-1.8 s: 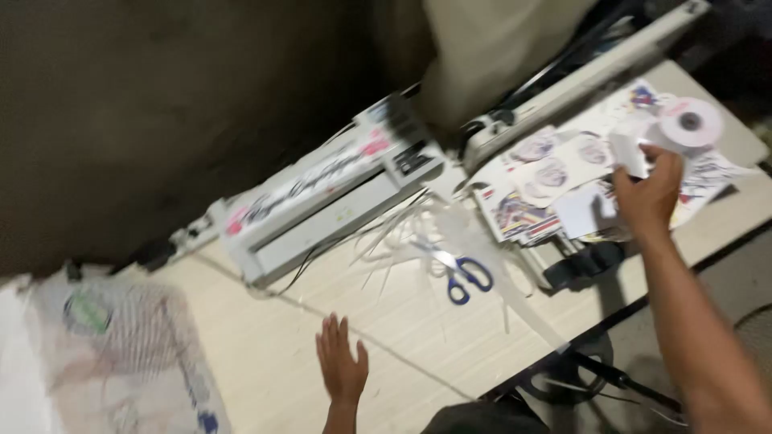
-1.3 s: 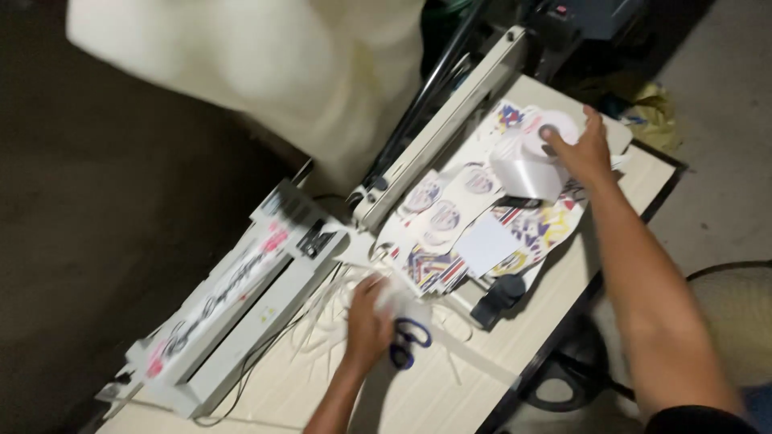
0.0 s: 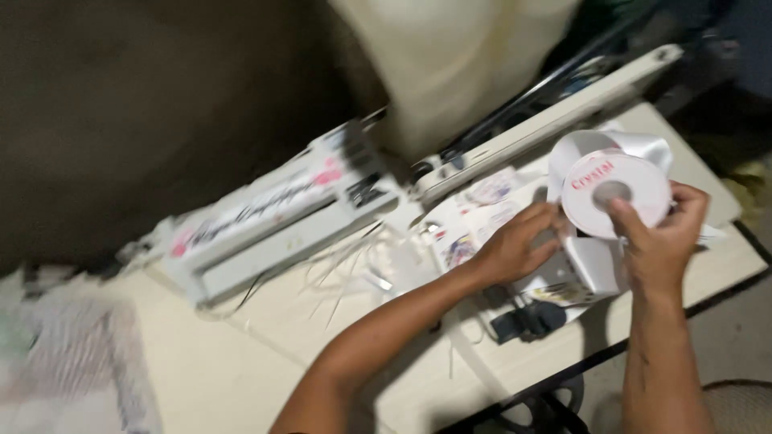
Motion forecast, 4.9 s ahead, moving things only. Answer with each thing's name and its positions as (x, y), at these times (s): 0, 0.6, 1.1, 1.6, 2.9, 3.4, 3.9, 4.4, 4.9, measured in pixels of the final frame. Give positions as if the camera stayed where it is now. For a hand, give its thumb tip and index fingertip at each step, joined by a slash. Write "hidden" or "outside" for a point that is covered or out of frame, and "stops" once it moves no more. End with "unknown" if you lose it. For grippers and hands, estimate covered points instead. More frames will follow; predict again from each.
white ribbon spool: (614, 195) (362, 306) (341, 321) (356, 324) (308, 329) stops
length of white satin ribbon: (594, 256) (322, 378) (242, 352) (199, 365) (164, 360) (171, 367) (181, 357) (173, 398) (188, 397)
left hand: (556, 245)/(561, 228) (279, 378)/(274, 376) (198, 381)/(195, 363) (181, 374)/(177, 358) (168, 361)/(165, 354) (173, 365)/(172, 358) (185, 357)/(189, 338) (135, 383)/(143, 343) (56, 404)/(54, 382)
right hand: (618, 203)/(664, 190) (380, 299)/(388, 274) (362, 296)/(351, 299) (379, 296)/(371, 293) unknown

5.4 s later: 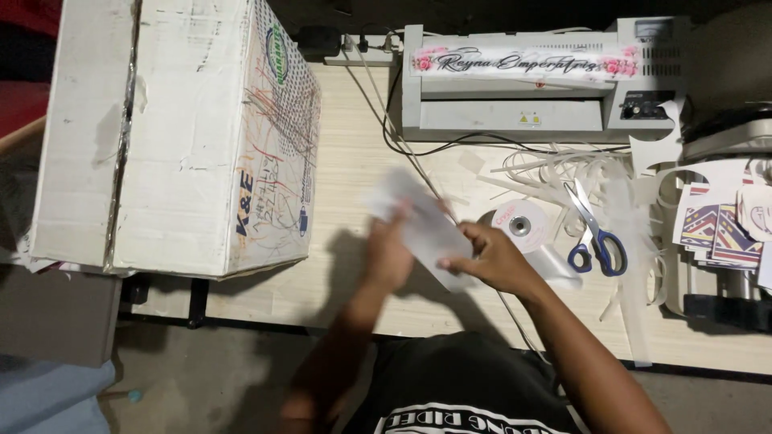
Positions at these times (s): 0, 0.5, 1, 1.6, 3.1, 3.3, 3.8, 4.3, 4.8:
white ribbon spool: (519, 225) (519, 225) (519, 225) (519, 225) (481, 231) (474, 226) (478, 221) (467, 225) (465, 227)
length of white satin ribbon: (432, 235) (384, 239) (424, 251) (430, 242) (397, 253) stops
left hand: (398, 203)/(415, 194) (249, 172)/(260, 155) (405, 206)/(421, 198) (283, 184)/(296, 169) (483, 255)/(456, 190) (467, 214)/(449, 180) (445, 208)/(462, 204) (464, 230)/(461, 211) (468, 240)/(466, 213)
right hand: (444, 268)/(448, 243) (537, 290)/(540, 273) (470, 269)/(483, 213) (557, 294)/(555, 288) (503, 220)/(500, 203) (494, 239)/(502, 197) (474, 250)/(492, 204) (513, 229)/(503, 217) (507, 231)/(503, 221)

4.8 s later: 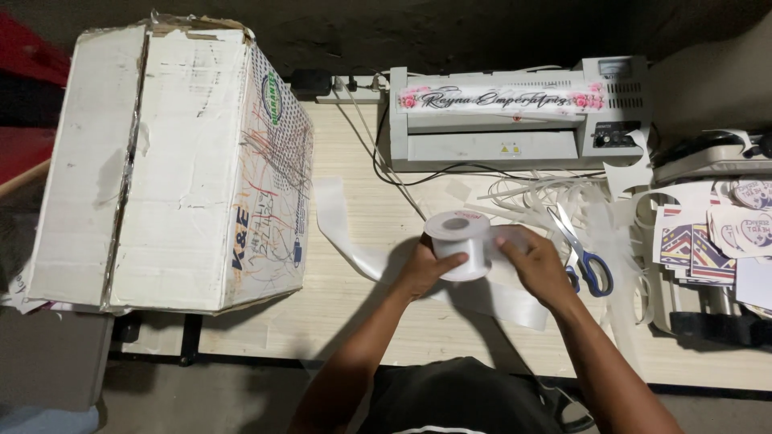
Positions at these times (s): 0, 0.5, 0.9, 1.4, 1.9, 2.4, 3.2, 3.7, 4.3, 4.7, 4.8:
white ribbon spool: (458, 242) (492, 224) (481, 236) stops
printed strip reading Reyna Emperatriz: (501, 100) (501, 100) (501, 100) (503, 93) (499, 109) (472, 147) (443, 219) (445, 237) (469, 246) stops
left hand: (462, 255)/(458, 229) (474, 251)/(473, 214) (453, 256)/(460, 220) (439, 236)/(441, 208) (450, 222)/(451, 196) (456, 176)/(463, 168) (446, 217)/(456, 199) (420, 215)/(426, 189) (404, 228)/(409, 216) (399, 236)/(402, 229) (399, 233)/(406, 226)
right hand: (499, 245)/(495, 236) (487, 247)/(513, 210) (514, 246)/(510, 212) (504, 142)/(506, 82) (522, 127)/(506, 102) (491, 176)/(488, 150) (456, 250)/(478, 224) (479, 278)/(479, 270) (520, 265)/(524, 256) (524, 250)/(528, 254) (525, 248)/(524, 253)

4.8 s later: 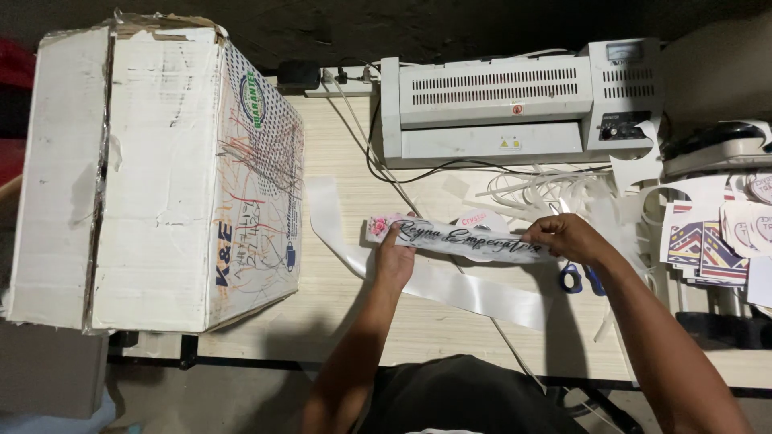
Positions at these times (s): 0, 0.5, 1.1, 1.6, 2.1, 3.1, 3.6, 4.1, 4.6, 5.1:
printed strip reading Reyna Emperatriz: (466, 240) (470, 226) (482, 123) (388, 38) (488, 81) (502, 83) (502, 83) (502, 83) (502, 83) hidden
printed strip reading Reyna de las Flores: hidden (468, 244) (460, 240) (460, 242) (457, 241) (457, 237) (463, 233) (481, 233) (491, 134) (498, 77)
left hand: (397, 224)/(404, 215) (396, 222)/(399, 211) (394, 225)/(399, 213) (397, 226)/(399, 216) (395, 224)/(398, 214) (386, 219)/(381, 205) (392, 219)/(389, 202) (487, 246)/(495, 216) (403, 145)/(405, 140) (411, 90)/(412, 70)
right hand: (525, 239)/(525, 244) (534, 232)/(532, 224) (534, 87)/(530, 87) (418, 3)/(406, 2) (559, 61)/(555, 67) (523, 254)/(525, 235) (529, 231)/(525, 236) (522, 227)/(518, 226) (584, 127)/(579, 125) (577, 86)/(592, 68)

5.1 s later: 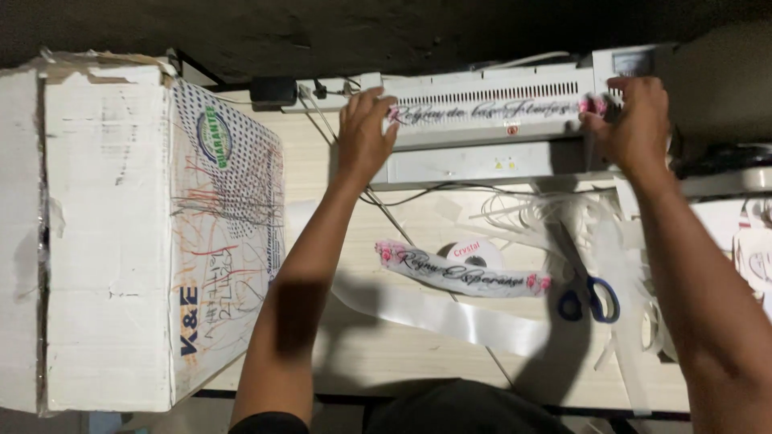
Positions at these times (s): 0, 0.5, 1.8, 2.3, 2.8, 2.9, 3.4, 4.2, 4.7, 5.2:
printed strip reading Reyna Esperanza: (464, 274) (472, 279) (480, 266) (486, 156) (493, 113) stops
printed strip reading Reyna Caridad: hidden hidden (466, 279) (466, 279) (466, 279) (466, 279) (470, 279) (471, 281) (475, 281) (481, 255)
left hand: (397, 128)/(397, 107) (459, 302)/(463, 265) (462, 272)/(459, 260) (389, 160)/(393, 156) (399, 159)/(392, 140) (419, 210)/(418, 196) (457, 301)/(459, 266) (459, 302)/(459, 275) (461, 298)/(465, 278) (409, 251)/(407, 250)
right hand: (583, 118)/(601, 100) (488, 299)/(492, 274) (507, 275)/(507, 264) (581, 157)/(577, 158) (556, 181)/(561, 166) (527, 237)/(526, 227) (491, 301)/(501, 282) (489, 300)/(496, 280) (485, 304)/(489, 286) (533, 271)/(531, 264)

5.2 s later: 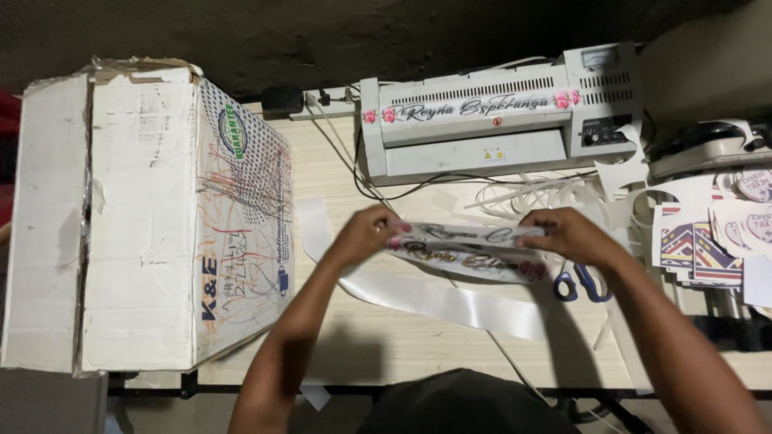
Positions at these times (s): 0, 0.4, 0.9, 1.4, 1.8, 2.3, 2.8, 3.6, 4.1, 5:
printed strip reading Reyna Caridad: (473, 235) (474, 217) (469, 231) (470, 118) (473, 112) (473, 112) (473, 112) (473, 112) (473, 112) hidden
printed strip reading Reyna Elena in gold: (466, 262) (466, 262) (466, 262) (466, 262) (466, 262) (453, 260) (451, 263) (466, 235) (475, 134) (474, 112)
left hand: (405, 230)/(404, 230) (385, 207)/(385, 209) (382, 213)/(384, 214) (376, 124)/(377, 121) (384, 158)/(381, 150) (434, 279)/(435, 243) (431, 277)/(433, 249) (415, 241)/(413, 237) (390, 140)/(389, 132) (395, 261)/(397, 236)
right hand: (521, 244)/(519, 240) (533, 226)/(536, 223) (535, 237)/(534, 242) (553, 110)/(556, 110) (533, 168)/(534, 157) (469, 278)/(470, 252) (468, 277)/(474, 256) (517, 236)/(510, 230) (555, 128)/(556, 125) (469, 280)/(469, 259)

